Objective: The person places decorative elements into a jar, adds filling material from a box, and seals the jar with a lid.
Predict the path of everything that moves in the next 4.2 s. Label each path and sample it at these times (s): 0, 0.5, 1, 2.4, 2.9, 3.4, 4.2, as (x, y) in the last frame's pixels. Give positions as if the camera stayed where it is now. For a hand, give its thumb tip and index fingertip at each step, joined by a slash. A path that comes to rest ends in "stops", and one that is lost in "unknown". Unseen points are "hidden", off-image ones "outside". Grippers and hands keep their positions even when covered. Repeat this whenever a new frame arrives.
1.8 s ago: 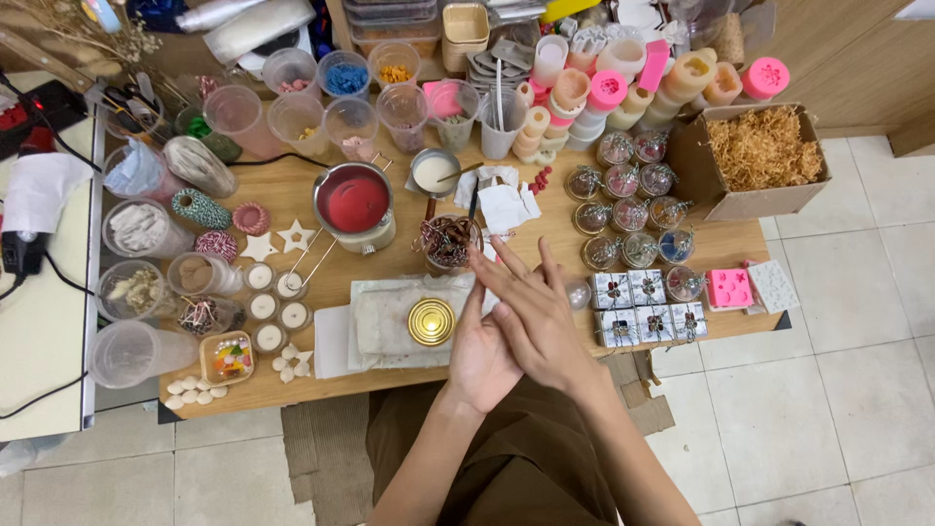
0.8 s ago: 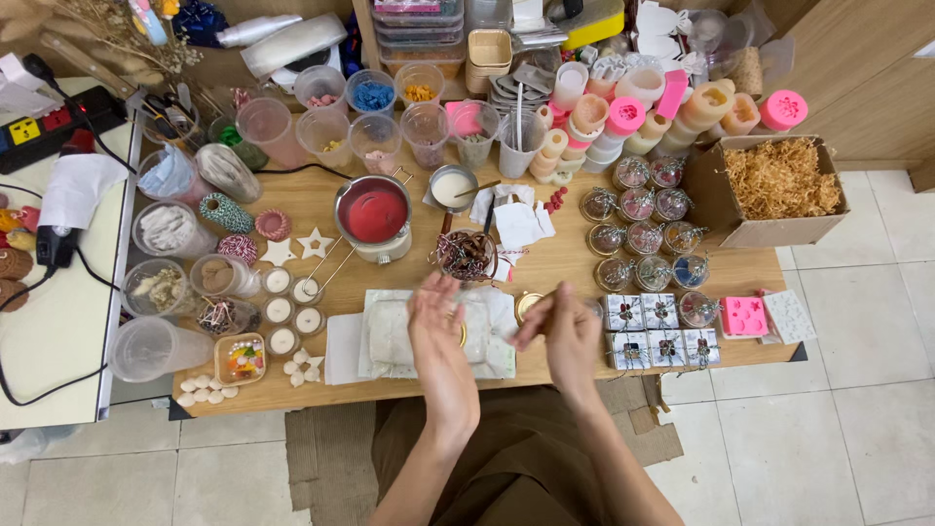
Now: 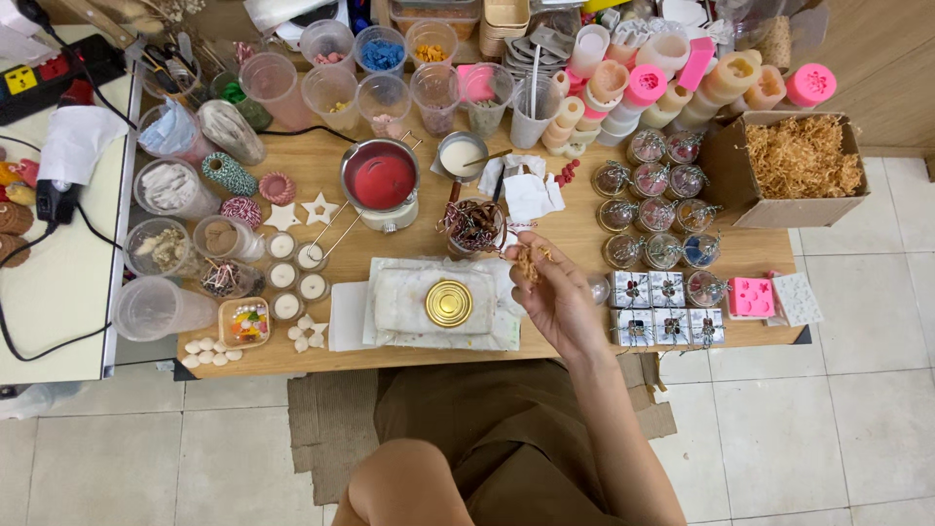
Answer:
wad of tan shredded paper: (530, 263) (545, 273) (476, 296) (462, 304) (468, 302) (464, 306) (460, 304)
left hand: (385, 429)/(479, 398) (497, 278)/(504, 253) (477, 295)/(468, 283) (462, 305)/(456, 289) (461, 307)/(451, 286) (461, 305)/(460, 301) (450, 305)/(455, 301)
right hand: (540, 248)/(522, 241) (572, 248)/(532, 255) (497, 306)/(493, 267) (482, 306)/(474, 282) (485, 298)/(477, 290) (474, 302)/(467, 295) (473, 302)/(473, 300)

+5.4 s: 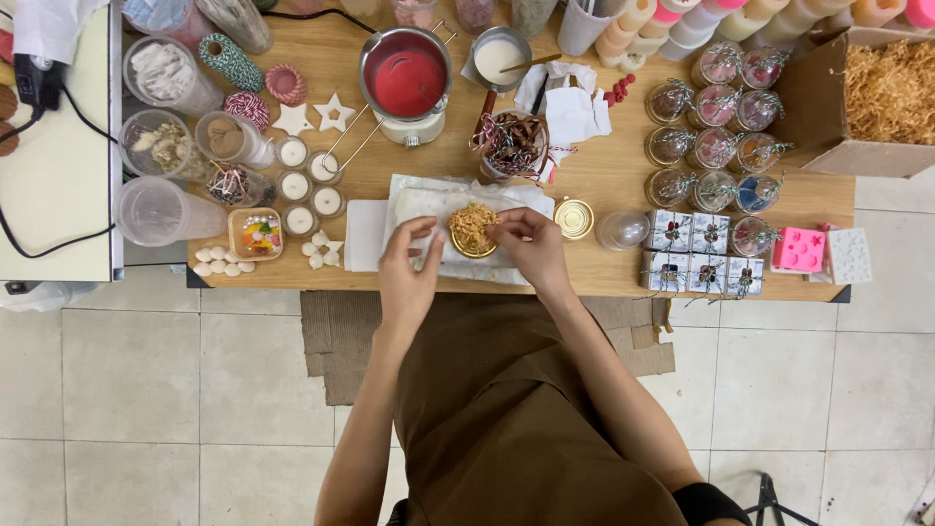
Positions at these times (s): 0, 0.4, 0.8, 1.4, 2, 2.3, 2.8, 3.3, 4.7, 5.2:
left hand: (443, 235)/(433, 219) (475, 263)/(465, 228) (479, 272)/(467, 236) (474, 274)/(469, 245) (480, 262)/(472, 246) (476, 251)/(466, 242) (501, 252)/(448, 212) (487, 256)/(440, 195) (486, 278)/(477, 237) (486, 273)/(480, 234)
right hand: (490, 229)/(495, 223) (495, 235)/(502, 228) (494, 241)/(492, 220) (493, 251)/(488, 236) (494, 260)/(482, 224) (488, 263)/(483, 226) (508, 268)/(503, 212) (505, 256)/(532, 192) (500, 265)/(484, 223) (509, 266)/(506, 228)

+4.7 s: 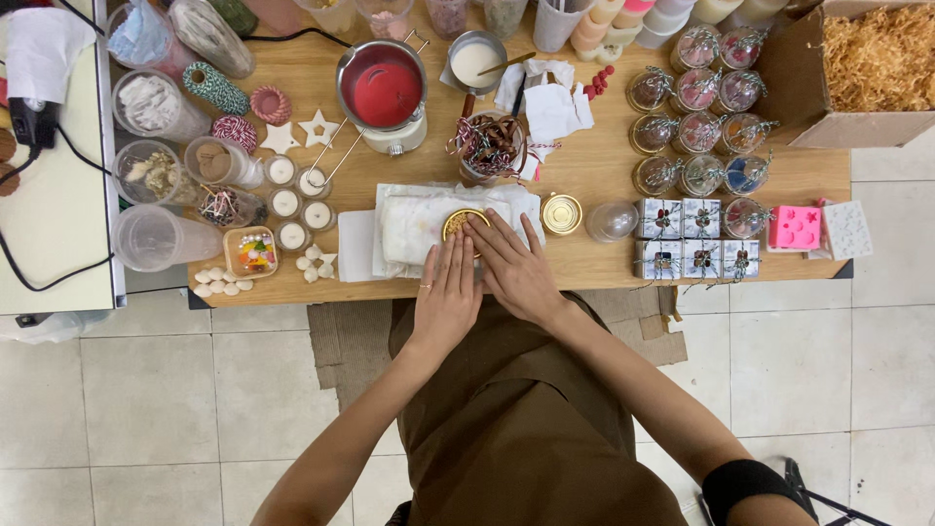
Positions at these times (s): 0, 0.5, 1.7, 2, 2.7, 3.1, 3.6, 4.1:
left hand: (477, 279)/(464, 239) (477, 274)/(467, 237) (466, 285)/(467, 245) (475, 275)/(470, 234) (469, 271)/(465, 228) (471, 264)/(440, 197) (469, 267)/(422, 209) (463, 259)/(441, 207)
right hand: (489, 266)/(470, 225) (497, 266)/(491, 229) (478, 267)/(467, 225) (489, 250)/(468, 216) (484, 262)/(478, 230) (480, 268)/(497, 213) (490, 242)/(491, 192) (479, 271)/(490, 224)

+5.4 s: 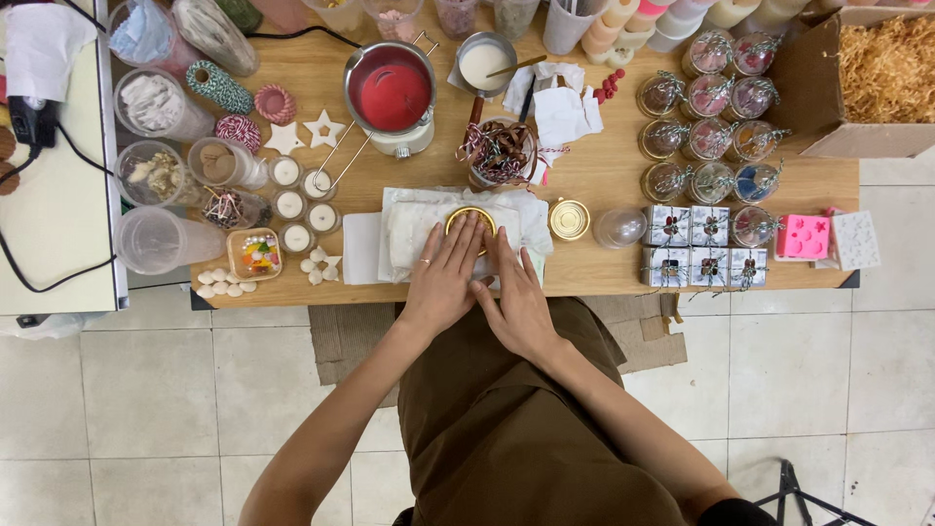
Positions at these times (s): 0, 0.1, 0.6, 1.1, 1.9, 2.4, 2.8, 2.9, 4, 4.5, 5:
round gold jar base: (470, 231) (469, 232) (470, 229) (464, 224) (498, 222) stops
brown molded candle: hidden hidden hidden outside outside outside outside outside outside outside (429, 217)
left hand: (476, 281)/(476, 224) (478, 280)/(475, 226) (478, 275)/(470, 218) (473, 290)/(457, 232) (408, 246)/(403, 257) (323, 248)/(307, 236) (11, 264)/outside outside outside outside (450, 239)/(381, 198)
right hand: (474, 288)/(502, 231) (468, 283)/(490, 232) (482, 259)/(503, 212) (462, 269)/(465, 219) (492, 268)/(496, 265) (474, 294)/(464, 272) (460, 304)/(448, 296) (463, 304)/(452, 295) (525, 285)/(516, 280) (510, 284)/(500, 275) (558, 267)/(564, 241)

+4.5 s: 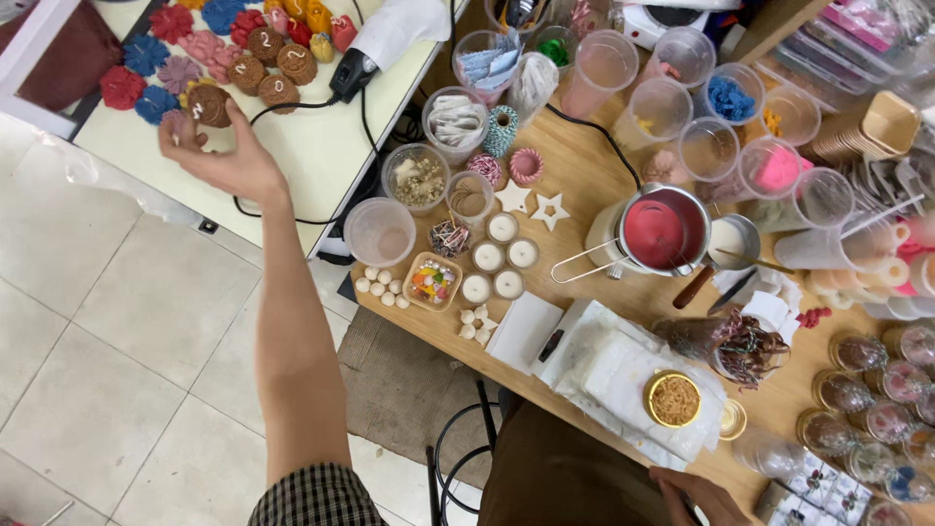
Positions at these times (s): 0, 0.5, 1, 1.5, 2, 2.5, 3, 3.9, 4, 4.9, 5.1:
brown molded candle: (209, 105) (655, 402) (698, 419) (699, 418) (696, 425) (691, 409) stops
left hand: (228, 101)/(163, 113) (669, 435)/(641, 371) (714, 451)/(709, 397) (702, 448)/(707, 397) (702, 480)/(701, 413) (494, 196)/(493, 185) (477, 200)/(475, 196) (472, 189)/(470, 180) (484, 187)/(481, 180) (698, 486)/(697, 482) (697, 481)/(690, 468)
right hand: (662, 479)/(659, 467) (751, 520)/(765, 497) outside/(781, 520) (734, 464)/(785, 440) (714, 454)/(752, 431) (766, 510)/(802, 482) (779, 521)/(810, 495) (768, 520)/(794, 484) (770, 521)/(796, 485) outside/(764, 514) (741, 503)/(758, 486)

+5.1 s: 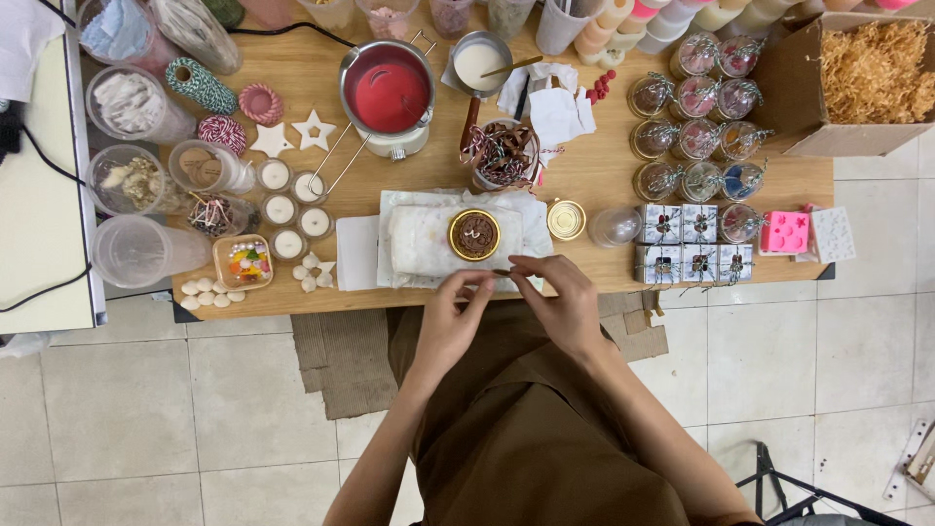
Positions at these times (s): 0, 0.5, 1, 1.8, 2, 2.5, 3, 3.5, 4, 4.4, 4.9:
small round kraft tag: (503, 272) (480, 246) (481, 246) hidden hidden hidden hidden hidden hidden hidden hidden
clear dome lid: (615, 225) (615, 225) (615, 225) (618, 220) (615, 217) (641, 220) (471, 242) (468, 234) (467, 233) (464, 231) (462, 227)
left hand: (490, 285)/(489, 278) (459, 250)/(449, 246) (460, 248)/(450, 246) (482, 242)/(456, 237) (473, 242)/(449, 236) (451, 248)/(432, 241) (430, 249)/(421, 240) (430, 249)/(420, 242) (454, 249)/(422, 240) (460, 244)/(417, 236) (428, 236)/(402, 232)
right hand: (515, 280)/(514, 259) (495, 256)/(490, 244) (489, 262)/(480, 245) (619, 243)/(631, 195) (610, 242)/(624, 192) (633, 229)/(642, 202) (471, 277)/(474, 222) (467, 262)/(462, 210) (464, 257)/(460, 211) (461, 250)/(456, 210) (483, 178)/(489, 161)

